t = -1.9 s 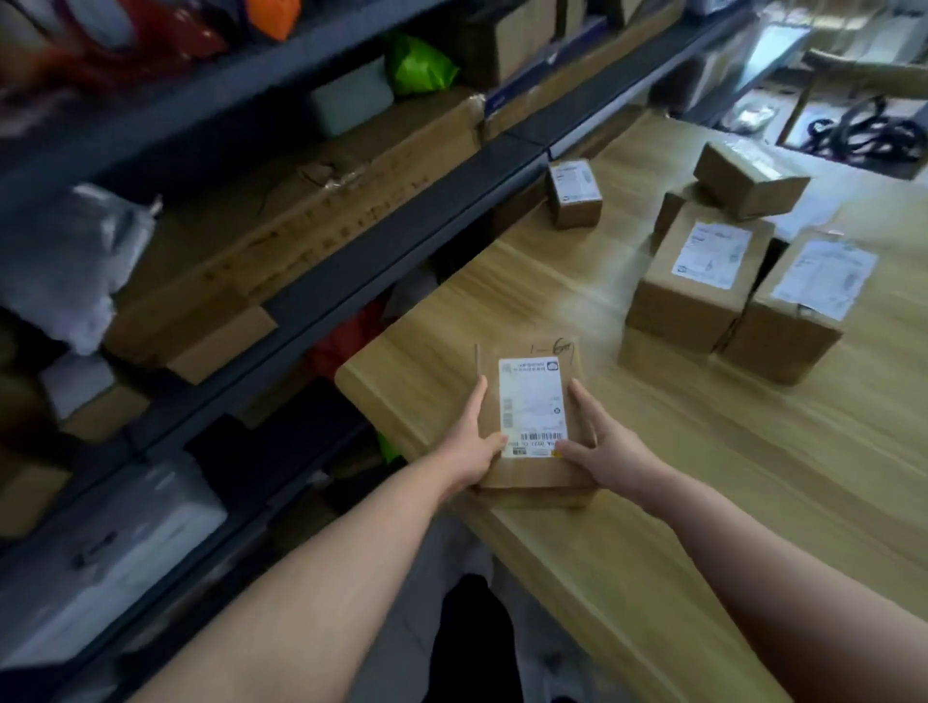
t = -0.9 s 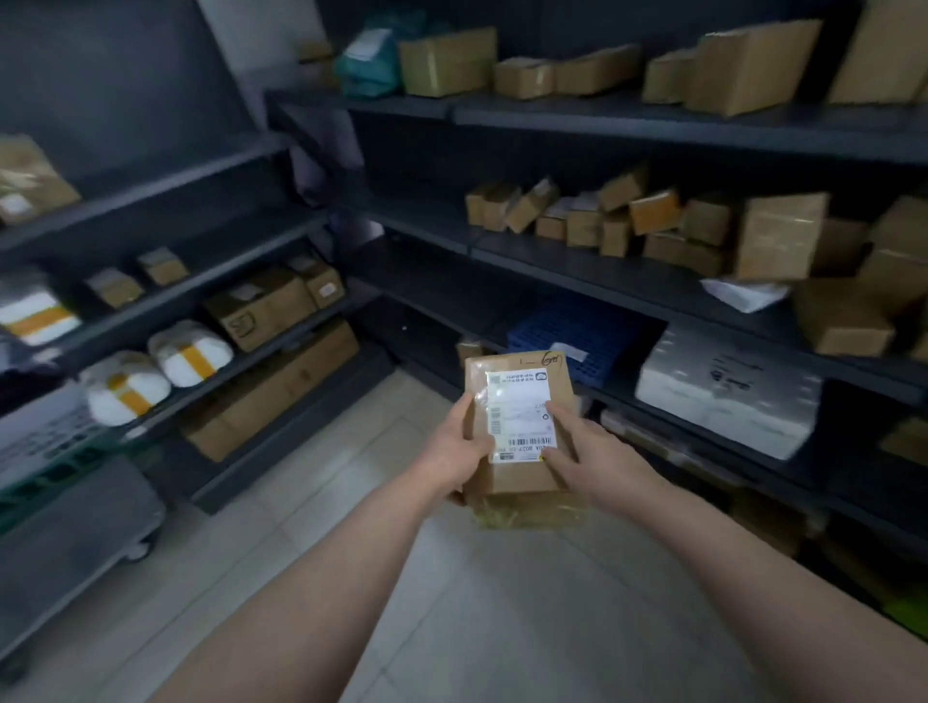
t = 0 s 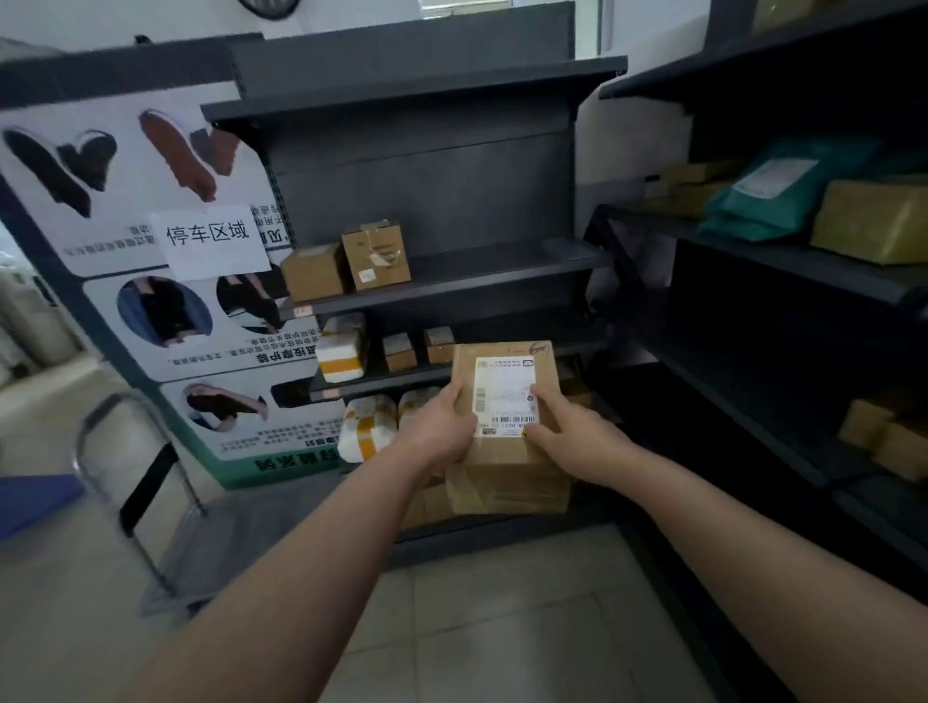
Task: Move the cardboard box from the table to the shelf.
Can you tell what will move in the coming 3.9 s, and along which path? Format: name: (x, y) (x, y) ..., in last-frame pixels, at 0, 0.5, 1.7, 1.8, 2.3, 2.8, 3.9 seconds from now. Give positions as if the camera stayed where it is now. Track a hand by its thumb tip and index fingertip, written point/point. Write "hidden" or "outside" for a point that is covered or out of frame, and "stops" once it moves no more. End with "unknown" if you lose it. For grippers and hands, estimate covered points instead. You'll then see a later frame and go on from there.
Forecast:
taped cardboard box with white label: (506, 425) (463, 296) (446, 239) (446, 238) (445, 234) (430, 238) hidden
left hand: (470, 407)/(454, 369) (439, 289)/(428, 266) (432, 247)/(433, 234) (431, 246)/(431, 233) (435, 245)/(429, 223) (474, 277)/(482, 266) outside
right hand: (524, 418)/(534, 374) (476, 291)/(484, 265) (454, 234)/(447, 229) (453, 234)/(446, 228) (458, 234)/(460, 219) (497, 284)/(510, 271) unknown

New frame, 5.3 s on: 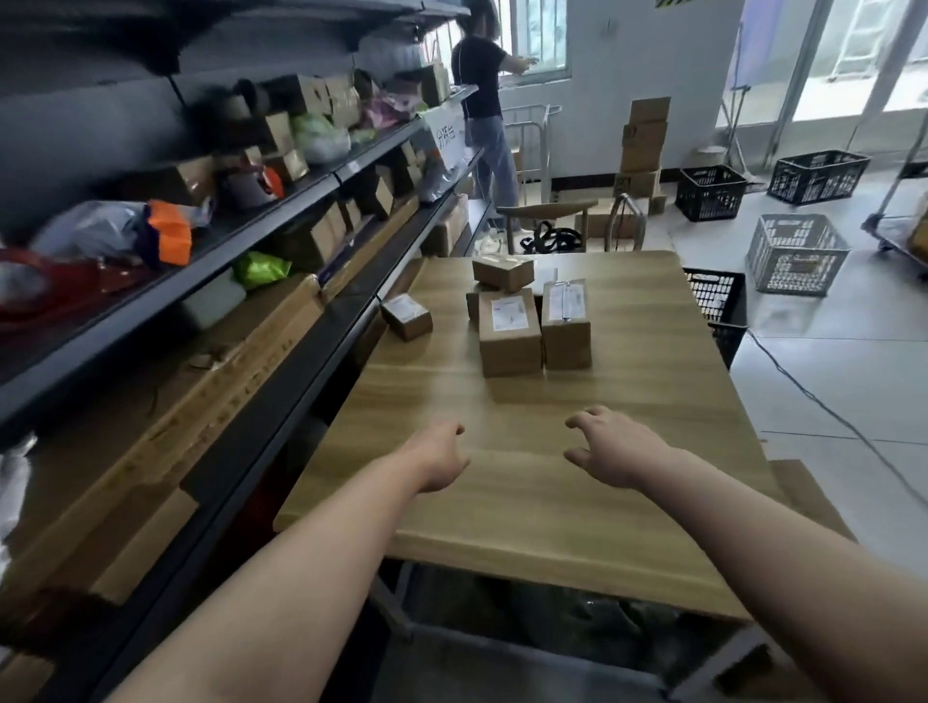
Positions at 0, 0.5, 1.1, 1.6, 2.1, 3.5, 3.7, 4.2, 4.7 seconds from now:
cardboard box with label marked 1-6: (509, 332) (509, 332) (508, 324) (503, 337) (492, 391) (482, 437) (476, 481) outside hidden
left hand: (468, 451)/(460, 420) (468, 365)/(458, 342) (486, 337)/(486, 318) (479, 362)/(478, 338) (475, 434)/(466, 400) (480, 478)/(435, 441) (479, 524)/(414, 489) outside unknown
right hand: (562, 446)/(566, 417) (533, 370)/(536, 349) (520, 345)/(520, 329) (523, 370)/(513, 353) (534, 428)/(514, 420) (513, 453)/(502, 414) (510, 488)/(484, 445) outside unknown

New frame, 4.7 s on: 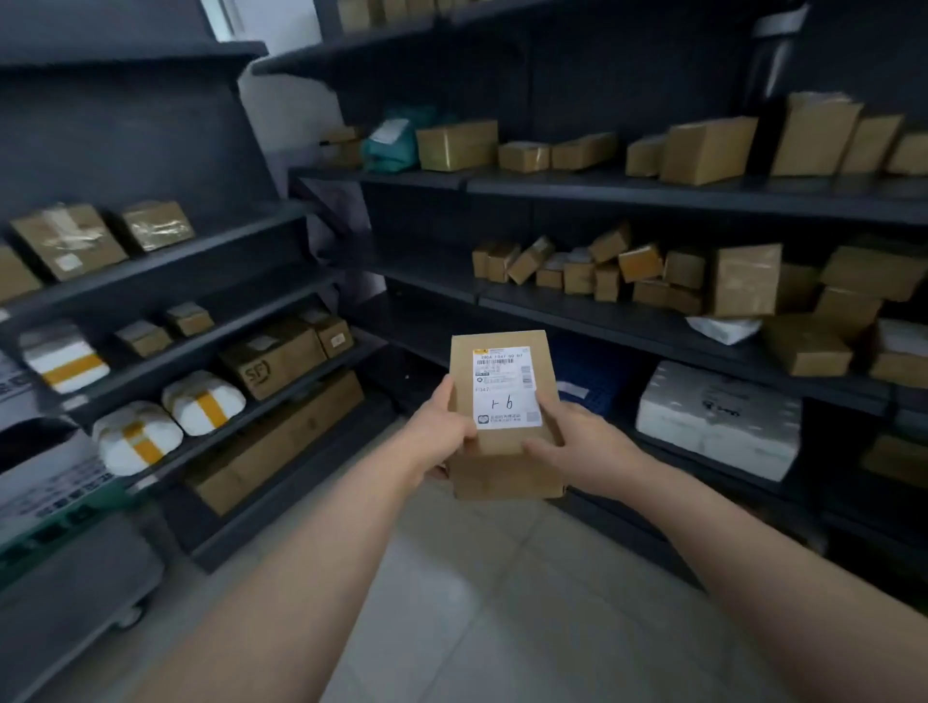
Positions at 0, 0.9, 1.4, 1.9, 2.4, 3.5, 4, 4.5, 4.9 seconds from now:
cardboard box with label marked 1-6: (505, 412) (319, 293) (286, 246) (233, 197) (217, 206) (215, 206) (215, 206) hidden hidden
left hand: (473, 429)/(458, 368) (297, 291)/(278, 259) (272, 236)/(254, 212) (217, 188)/(209, 169) (208, 186)/(208, 184) (227, 198)/(227, 198) (352, 252)/(361, 251) (536, 328)/(551, 331) (737, 439)/(767, 449)
right hand: (519, 434)/(531, 377) (326, 283)/(325, 254) (298, 230)/(293, 209) (242, 185)/(238, 167) (226, 186)/(218, 178) (258, 202)/(251, 190) (378, 258)/(385, 248) (560, 363)/(580, 358) (762, 517)/(799, 522)

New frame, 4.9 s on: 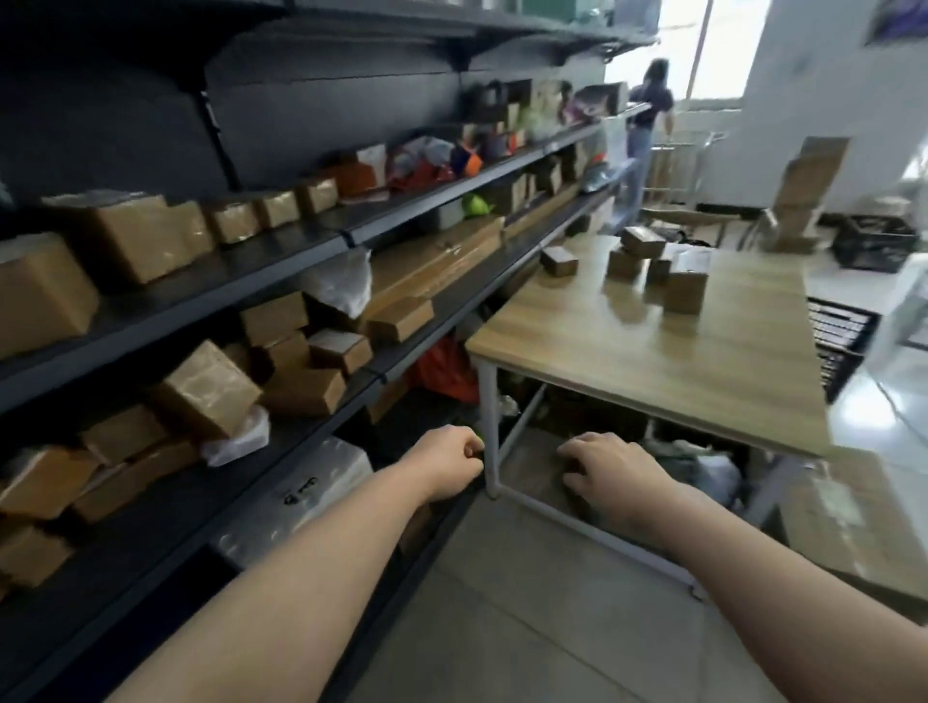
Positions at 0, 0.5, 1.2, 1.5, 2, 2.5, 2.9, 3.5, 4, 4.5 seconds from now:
tall cardboard box with blue-white label: (687, 280) (687, 280) (687, 280) (687, 280) (687, 280) (690, 274) (691, 279) (690, 280) (680, 282) (667, 301)
small cardboard box marked 1-7: (642, 241) (642, 241) (642, 241) (642, 241) (642, 241) (642, 241) (645, 238) (636, 242) (624, 274) (620, 320)
left hand: (481, 462)/(484, 447) (566, 352)/(569, 346) (631, 304)/(632, 301) (659, 291)/(658, 289) (656, 280)/(655, 280) (642, 269)/(642, 268) (655, 244)/(657, 233) (662, 248)/(659, 244) (635, 271)/(638, 266) (606, 306)/(619, 300)
right hand: (564, 472)/(555, 453) (616, 378)/(619, 365) (679, 306)/(681, 299) (707, 290)/(707, 287) (701, 276)/(702, 270) (662, 274)/(686, 261) (665, 278)/(689, 264) (664, 278)/(687, 265) (658, 285)/(678, 269) (649, 308)/(666, 288)

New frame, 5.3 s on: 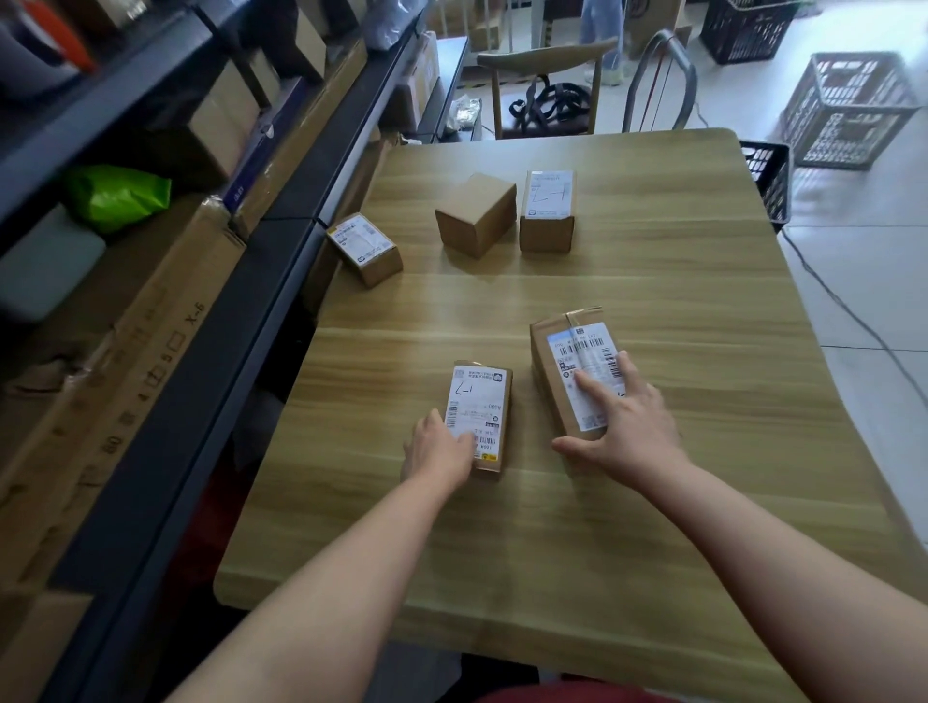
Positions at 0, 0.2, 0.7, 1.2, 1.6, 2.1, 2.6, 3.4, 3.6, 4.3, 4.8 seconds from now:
tall cardboard box with blue-white label: (580, 378) (579, 377) (577, 385) (578, 409) (578, 411) (569, 430) (493, 567) hidden hidden hidden hidden
small cardboard box marked 1-7: (477, 416) (476, 409) (498, 467) (491, 431) (497, 428) (473, 461) (374, 638) hidden hidden hidden hidden
left hand: (469, 430)/(438, 419) (508, 455)/(441, 396) (460, 430)/(429, 403) (497, 472)/(454, 418) (506, 487)/(450, 401) (501, 521)/(421, 452) outside/(322, 698) unknown
right hand: (550, 443)/(578, 367) (550, 443)/(578, 366) (546, 446)/(577, 369) (539, 477)/(576, 398) (540, 474)/(577, 401) (565, 521)/(571, 437) (540, 658)/(492, 557) unknown

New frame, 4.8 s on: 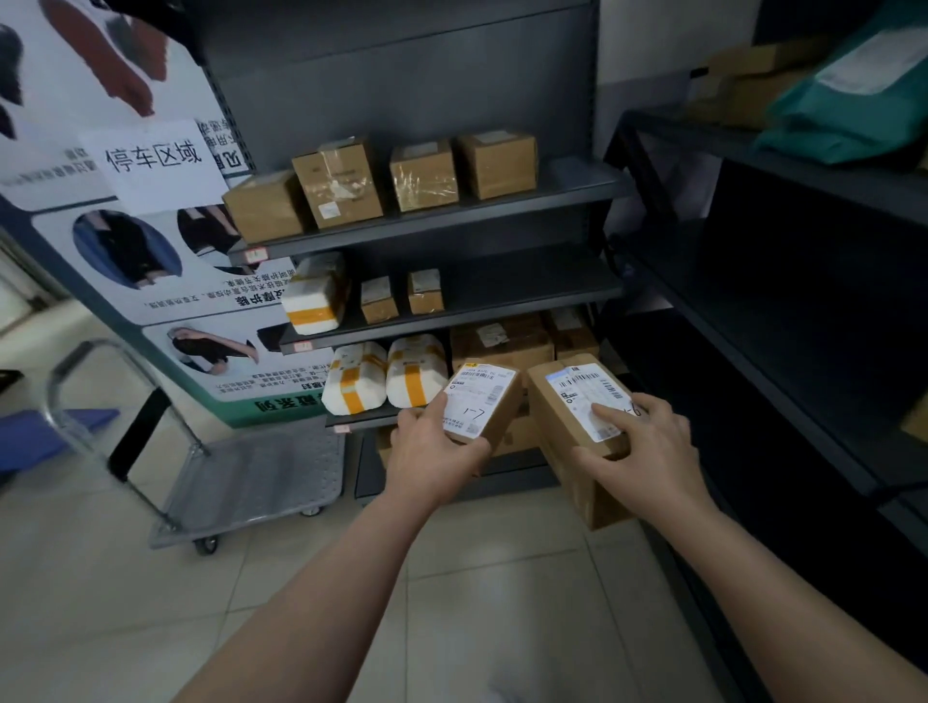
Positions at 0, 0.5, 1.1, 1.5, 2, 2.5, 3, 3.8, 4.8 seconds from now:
tall cardboard box with blue-white label: (586, 431) (500, 335) (498, 293) (502, 271) (520, 260) (554, 239) (574, 174) (580, 127) (560, 129)
small cardboard box marked 1-7: (481, 404) (436, 337) (441, 301) (446, 286) (460, 280) (491, 255) (499, 193) (527, 123) (478, 207)
left hand: (483, 440)/(446, 386) (438, 366)/(406, 329) (443, 323)/(413, 293) (452, 307)/(418, 280) (467, 298)/(430, 274) (499, 275)/(461, 252) (503, 216)/(469, 185) (531, 143)/(499, 120) (479, 229)/(452, 202)
right hand: (575, 448)/(596, 402) (497, 360)/(519, 329) (497, 319)/(516, 291) (502, 298)/(519, 268) (516, 290)/(549, 238) (550, 264)/(566, 237) (565, 192)/(593, 162) (563, 126)/(586, 112) (519, 230)/(516, 209)

